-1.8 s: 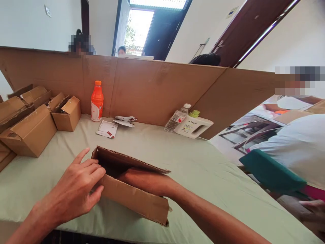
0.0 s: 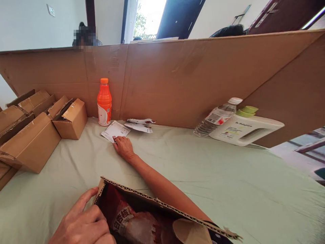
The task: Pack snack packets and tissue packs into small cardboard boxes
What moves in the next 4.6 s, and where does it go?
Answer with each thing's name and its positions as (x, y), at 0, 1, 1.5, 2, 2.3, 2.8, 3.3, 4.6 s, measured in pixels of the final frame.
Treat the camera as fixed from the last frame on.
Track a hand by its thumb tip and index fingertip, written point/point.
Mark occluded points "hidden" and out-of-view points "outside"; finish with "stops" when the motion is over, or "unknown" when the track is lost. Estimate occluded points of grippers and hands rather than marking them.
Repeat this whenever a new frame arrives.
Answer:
open cardboard box: (157, 222) outside outside outside outside outside outside outside
flat white packet with red print: (115, 131) (149, 166) (146, 169) (215, 176) hidden outside outside (125, 214)
left hand: (102, 226)/outside outside outside outside outside outside outside outside
right hand: (114, 143)/(114, 139) (162, 177)/(166, 178) (159, 173)/(162, 175) (228, 181)/(241, 181) outside unknown

